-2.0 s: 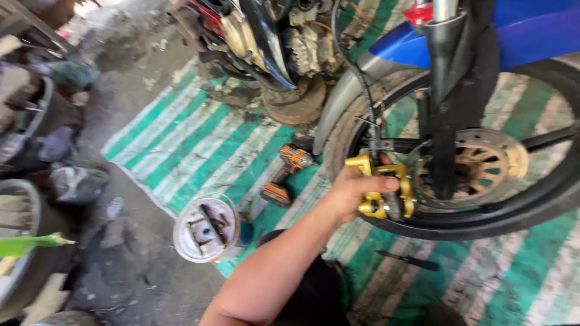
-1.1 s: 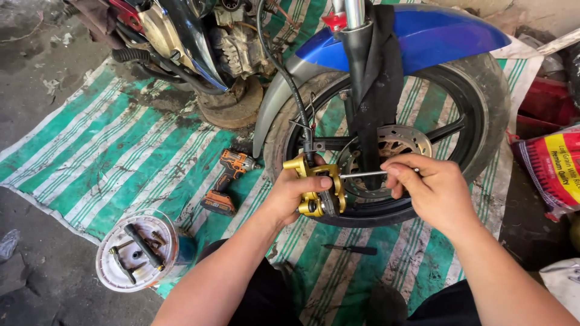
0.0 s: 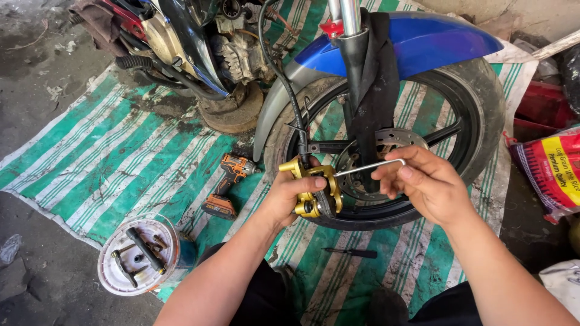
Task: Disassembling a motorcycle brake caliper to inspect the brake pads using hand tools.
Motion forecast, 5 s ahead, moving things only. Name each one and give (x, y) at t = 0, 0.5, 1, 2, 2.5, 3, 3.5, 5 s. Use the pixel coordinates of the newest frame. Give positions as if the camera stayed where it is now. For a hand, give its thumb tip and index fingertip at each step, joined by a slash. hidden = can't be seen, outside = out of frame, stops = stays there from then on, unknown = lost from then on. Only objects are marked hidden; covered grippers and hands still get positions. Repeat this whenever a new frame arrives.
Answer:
right hand: (405, 169)/(388, 155) (400, 181)/(383, 169) (398, 173)/(388, 159) (412, 173)/(399, 163) (405, 183)/(399, 166) (401, 176)/(395, 165) (401, 166)/(395, 153) (405, 172)/(390, 168)

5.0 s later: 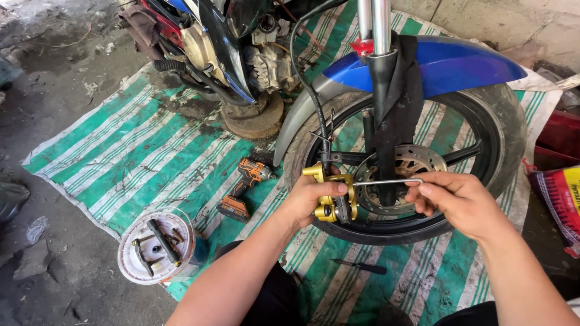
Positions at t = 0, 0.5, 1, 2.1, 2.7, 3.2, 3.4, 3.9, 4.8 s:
silver Allen key: (389, 182) (386, 181) (389, 181) (388, 178) (386, 180) (386, 180) (388, 183) (403, 182) (387, 197)
right hand: (425, 188)/(410, 184) (418, 183)/(413, 175) (420, 177)/(418, 164) (424, 186)/(414, 176) (417, 190)/(415, 178) (419, 179)/(413, 171) (418, 183)/(418, 165) (433, 176)/(433, 169) (420, 198)/(415, 190)

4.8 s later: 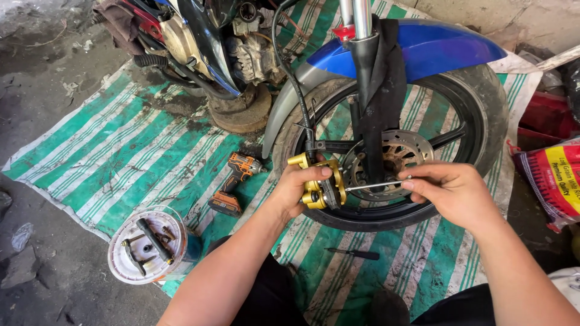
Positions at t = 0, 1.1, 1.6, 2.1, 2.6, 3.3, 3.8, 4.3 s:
silver Allen key: (378, 185) (378, 183) (377, 183) (380, 180) (380, 203) (369, 205) stops
left hand: (325, 174)/(326, 162) (327, 174)/(327, 161) (328, 173)/(327, 161) (335, 174)/(325, 161) stops
right hand: (410, 184)/(405, 176) (407, 188)/(401, 178) (404, 183)/(402, 177) (404, 174)/(409, 161) (382, 189)/(382, 180) (365, 194)/(363, 186) (363, 193)/(360, 186) (362, 193)/(358, 187)

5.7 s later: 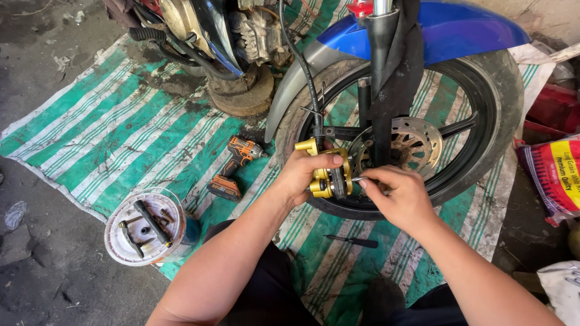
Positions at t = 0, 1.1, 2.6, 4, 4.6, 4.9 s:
silver Allen key: (370, 184) (365, 184) (387, 196) (390, 155) (384, 161) (381, 163)
left hand: (344, 162)/(334, 150) (352, 165)/(336, 153) (349, 169)/(336, 156) (348, 169)/(339, 154) (344, 172)/(345, 164) (344, 172)/(345, 164)
right hand: (364, 182)/(361, 176) (362, 178)/(357, 178) (397, 180)/(389, 181) (429, 141)/(418, 143) (397, 164)/(398, 155) (385, 167)/(393, 160)

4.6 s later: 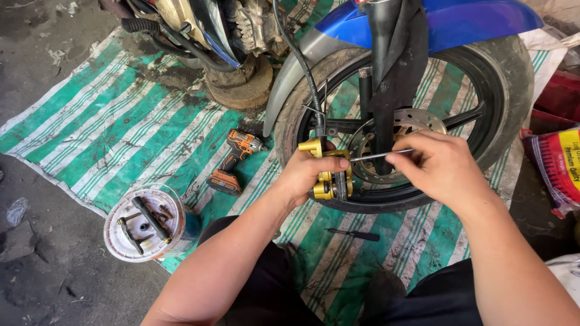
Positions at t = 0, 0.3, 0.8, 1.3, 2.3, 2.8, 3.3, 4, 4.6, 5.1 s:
silver Allen key: (383, 155) (381, 156) (378, 158) (380, 158) (397, 160) (390, 160) (380, 160) (377, 159) (378, 159) (402, 153)
left hand: (342, 166)/(343, 158) (343, 166)/(343, 158) (354, 166)/(336, 154) (355, 166)/(337, 154) (353, 170)/(337, 156) stops
right hand: (397, 157)/(398, 148) (385, 160)/(392, 154) (366, 162)/(379, 154) (365, 162)/(382, 164) (378, 163)/(398, 170) (370, 160)/(391, 167) (365, 160)/(386, 167) (362, 158)/(381, 164) (362, 159)/(383, 165) (383, 155)/(403, 162)

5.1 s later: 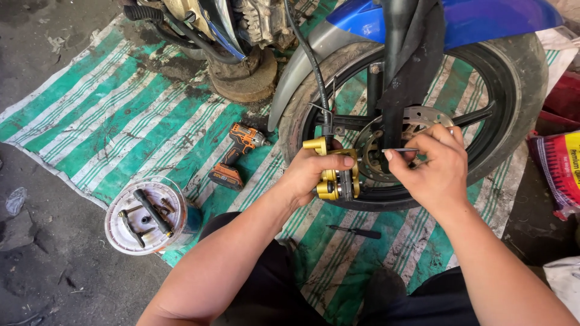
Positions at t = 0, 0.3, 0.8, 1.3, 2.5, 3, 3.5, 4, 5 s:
silver Allen key: (409, 150) (408, 154) (407, 157) (405, 156) (391, 161) (395, 161) (374, 157) (372, 157) (368, 158)
left hand: (357, 167)/(344, 153) (356, 166)/(344, 152) (353, 166)/(342, 152) (353, 166)/(342, 151) (344, 163)/(343, 151) (352, 164)/(341, 149) (348, 162)/(340, 149) (346, 161)/(339, 148) (353, 165)/(343, 151)
right hand: (389, 152)/(409, 160) (388, 158)/(409, 165) (385, 159)/(409, 168) (383, 160)/(405, 167) (420, 162)/(396, 157) (392, 153)/(385, 140) (377, 163)/(373, 154) (377, 159)/(371, 152) (377, 155)/(365, 155)

